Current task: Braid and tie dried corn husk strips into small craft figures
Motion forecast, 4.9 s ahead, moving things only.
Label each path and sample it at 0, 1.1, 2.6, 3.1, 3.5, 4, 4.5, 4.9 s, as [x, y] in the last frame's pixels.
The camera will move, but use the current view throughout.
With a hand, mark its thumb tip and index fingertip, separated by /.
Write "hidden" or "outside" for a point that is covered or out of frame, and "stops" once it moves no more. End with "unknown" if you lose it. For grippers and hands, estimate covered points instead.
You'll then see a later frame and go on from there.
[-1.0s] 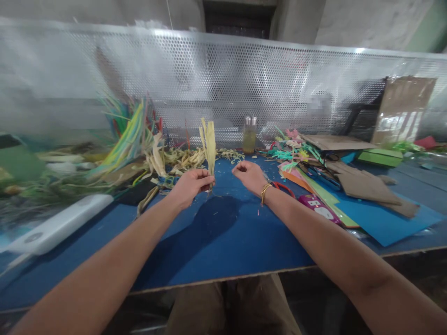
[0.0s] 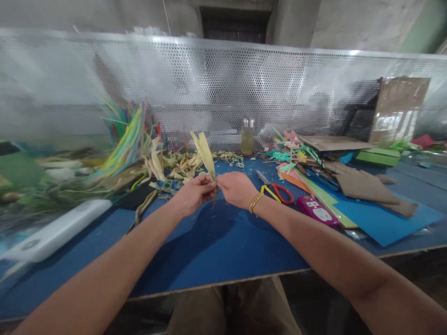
tied bundle of dried corn husk strips: [209, 164] [208, 165] [209, 159] [211, 160] [206, 157] [189, 147] [183, 141] [179, 124]
scissors with red and yellow handles: [273, 190] [270, 192] [227, 230] [226, 228] [227, 228] [255, 201] [201, 241] [247, 199]
left hand: [220, 185]/[212, 186] [214, 186]/[208, 189] [212, 181]/[206, 182] [212, 182]/[208, 182] [211, 181]/[205, 182] [199, 170]/[195, 171] [194, 165]/[190, 163] [192, 154]/[188, 154]
right hand: [220, 185]/[221, 190] [266, 186]/[266, 183] [223, 201]/[213, 220] [220, 200]/[212, 219] [220, 202]/[213, 219] [252, 201]/[259, 198] [202, 232]/[211, 231] [244, 198]/[250, 193]

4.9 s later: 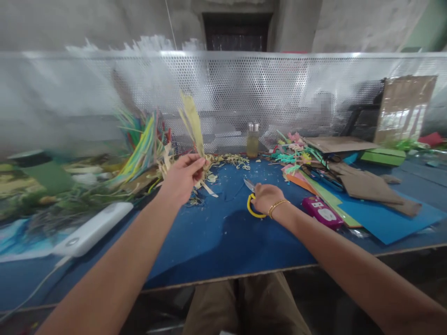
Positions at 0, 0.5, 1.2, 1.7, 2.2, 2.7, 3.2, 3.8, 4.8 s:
tied bundle of dried corn husk strips: [196, 136] [206, 137] [224, 177] [233, 182] [232, 187] [237, 177] [233, 164] [234, 162] [229, 165]
left hand: [208, 162]/[203, 161] [215, 159]/[211, 158] [229, 191]/[224, 194] [241, 191]/[235, 195] [239, 199]/[230, 201] [239, 199]/[236, 199] [238, 184]/[232, 187] [239, 187]/[234, 186] [231, 180]/[230, 182]
right hand: [252, 199]/[257, 195] [213, 197]/[214, 196] [231, 172]/[227, 182] [233, 188]/[238, 189] [232, 191]/[235, 190] [238, 183]/[241, 183] [237, 184]/[240, 178] [233, 173]/[237, 173] [231, 179]/[229, 179]

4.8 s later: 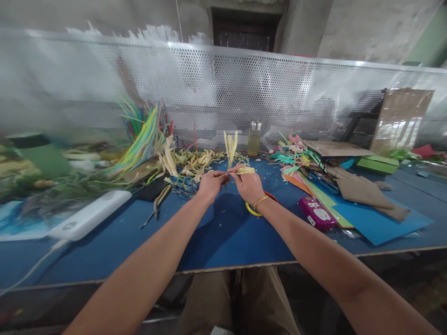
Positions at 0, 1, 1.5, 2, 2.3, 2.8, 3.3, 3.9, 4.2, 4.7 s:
tied bundle of dried corn husk strips: [230, 160] [235, 167] [241, 171] [234, 167] [231, 167] [225, 166] [229, 170] [236, 175] [235, 171] [235, 167]
left hand: [231, 175]/[230, 178] [237, 178]/[235, 179] [243, 184]/[240, 183] [234, 176]/[232, 177] [232, 174]/[228, 176] [227, 171]/[225, 174] [232, 174]/[230, 174] [237, 179]/[234, 180] [235, 176]/[233, 178] [234, 172]/[233, 175]
right hand: [232, 174]/[230, 175] [247, 165]/[243, 163] [242, 168]/[245, 170] [239, 170]/[234, 170] [235, 172]/[231, 171] [229, 178]/[225, 174] [242, 172]/[235, 165] [240, 169]/[245, 172] [238, 169]/[241, 168] [235, 173]/[233, 172]

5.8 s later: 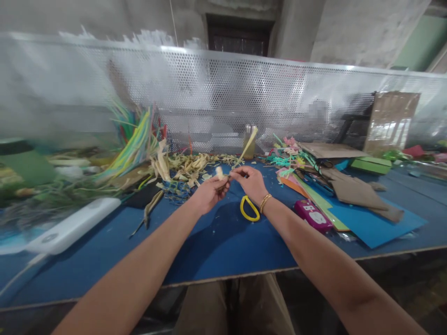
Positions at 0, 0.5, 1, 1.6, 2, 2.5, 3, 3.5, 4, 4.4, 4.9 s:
tied bundle of dried corn husk strips: [231, 171] [227, 176] [221, 175] [216, 175] [220, 171] [222, 171] [225, 173] [235, 169] [236, 170] [233, 173] [231, 174]
left hand: [230, 180]/[229, 182] [231, 181]/[228, 180] [227, 179]/[226, 180] [225, 176]/[225, 178] [225, 173]/[225, 173] [224, 174]/[223, 172] [225, 177]/[225, 176] [228, 179]/[228, 181] [235, 184]/[232, 187] stops
right hand: [231, 174]/[231, 175] [230, 176]/[232, 179] [226, 179]/[224, 180] [224, 181]/[221, 179] [230, 174]/[225, 171] [226, 176]/[227, 180] [227, 175]/[228, 183] [234, 172]/[237, 176] [235, 171]/[236, 176] [232, 172]/[233, 178] [231, 178]/[230, 182]

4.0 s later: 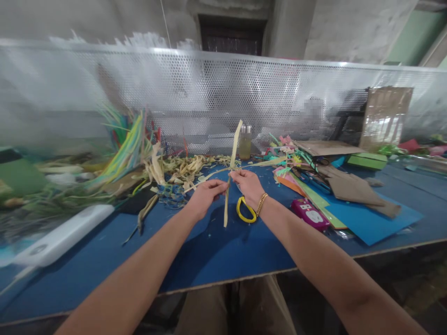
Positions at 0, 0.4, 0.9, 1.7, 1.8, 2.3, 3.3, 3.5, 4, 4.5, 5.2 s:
tied bundle of dried corn husk strips: [230, 171] [227, 175] [226, 176] [236, 183] [236, 178] [228, 175] [217, 178] [218, 178] [217, 180] [218, 181] [220, 182]
left hand: [229, 186]/[227, 189] [227, 187]/[225, 189] [228, 185]/[225, 188] [234, 202]/[232, 195] [225, 190]/[224, 186] [222, 181]/[221, 172] [221, 180]/[218, 184] [222, 181]/[217, 185] [221, 181]/[218, 184] [225, 187]/[221, 183] [223, 185]/[219, 186]
right hand: [230, 173]/[231, 178] [227, 174]/[228, 179] [226, 180]/[225, 184] [236, 173]/[235, 177] [236, 175]/[234, 176] [232, 182]/[233, 184] [224, 181]/[226, 184] [225, 182]/[227, 186] [226, 186]/[224, 187] [226, 185]/[227, 190] [225, 182]/[229, 191]

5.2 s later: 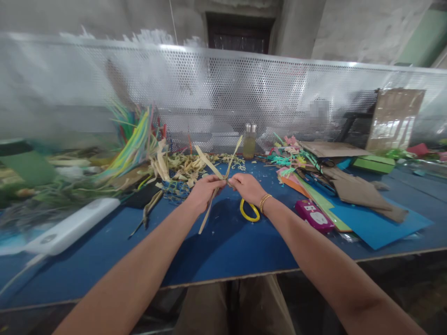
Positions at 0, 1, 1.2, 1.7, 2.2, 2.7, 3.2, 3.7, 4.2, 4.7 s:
tied bundle of dried corn husk strips: [225, 180] [225, 180] [226, 180] [226, 180] [228, 181] [225, 182] [223, 181] [221, 179] [217, 177] [212, 175]
left hand: [228, 183]/[223, 184] [229, 185]/[220, 179] [230, 186]/[218, 179] [228, 186]/[217, 179] [232, 186]/[227, 185] [228, 184]/[225, 187] [228, 183]/[223, 183] [226, 182]/[220, 182] [220, 177]/[215, 177] [215, 175]/[210, 176]
right hand: [230, 181]/[233, 189] [229, 184]/[229, 184] [231, 183]/[230, 186] [228, 183]/[231, 186] [230, 182]/[233, 188] [228, 185]/[230, 187] [234, 193]/[228, 187] [236, 192]/[228, 182] [239, 199]/[229, 190] [246, 198]/[240, 197]

